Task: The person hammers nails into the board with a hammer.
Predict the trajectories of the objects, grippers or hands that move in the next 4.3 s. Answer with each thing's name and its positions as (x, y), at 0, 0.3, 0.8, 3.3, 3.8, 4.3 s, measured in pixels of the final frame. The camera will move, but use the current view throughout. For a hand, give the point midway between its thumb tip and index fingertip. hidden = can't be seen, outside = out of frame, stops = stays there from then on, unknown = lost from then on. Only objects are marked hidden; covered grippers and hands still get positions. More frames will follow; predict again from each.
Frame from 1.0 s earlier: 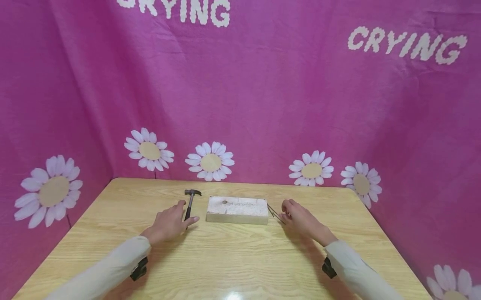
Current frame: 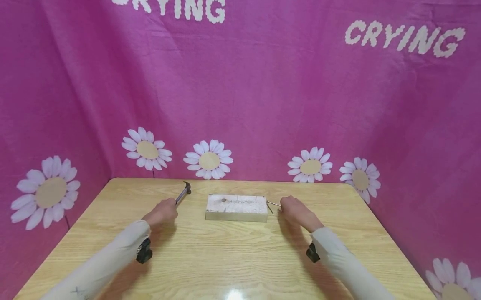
small claw hammer: (181, 201) (178, 197) (186, 193) (209, 188) (207, 169) (212, 188)
metal nail: (274, 204) (273, 202) (243, 196) (231, 196) stops
right hand: (283, 209) (276, 200) (245, 192) (233, 192) stops

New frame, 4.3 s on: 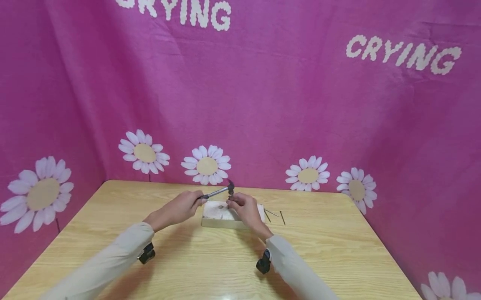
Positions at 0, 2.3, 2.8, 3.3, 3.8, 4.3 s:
small claw hammer: (212, 194) (210, 195) (209, 178) (214, 195) (211, 191) (205, 193)

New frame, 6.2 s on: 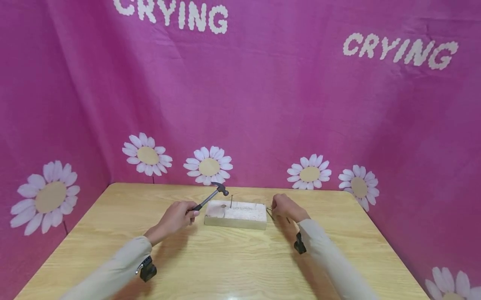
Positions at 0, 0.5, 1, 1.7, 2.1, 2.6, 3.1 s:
small claw hammer: (207, 200) (206, 199) (204, 199) (207, 199) (207, 199) (212, 187) (214, 191)
metal nail: (270, 213) (270, 213) (258, 208) (241, 199) (238, 203) stops
left hand: (203, 211) (203, 209) (201, 208) (204, 208) (205, 206) (210, 197) (212, 199)

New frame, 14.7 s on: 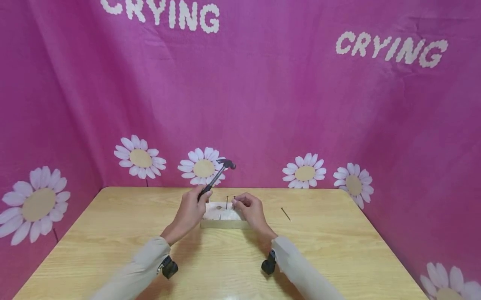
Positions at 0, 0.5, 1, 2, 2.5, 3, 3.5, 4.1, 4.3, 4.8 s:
small claw hammer: (212, 182) (216, 197) (212, 196) (204, 203) (206, 206) (210, 207) (211, 210) (210, 206) (210, 203) (213, 197)
metal nail: (286, 213) (286, 213) (286, 213) (286, 213) (286, 213) (279, 207) (272, 201) (251, 198) (246, 198) (242, 202)
left hand: (215, 197) (214, 202) (220, 201) (214, 210) (214, 213) (214, 215) (214, 218) (212, 214) (210, 210) (212, 202)
right hand: (237, 197) (236, 198) (237, 198) (270, 200) (285, 204) unknown

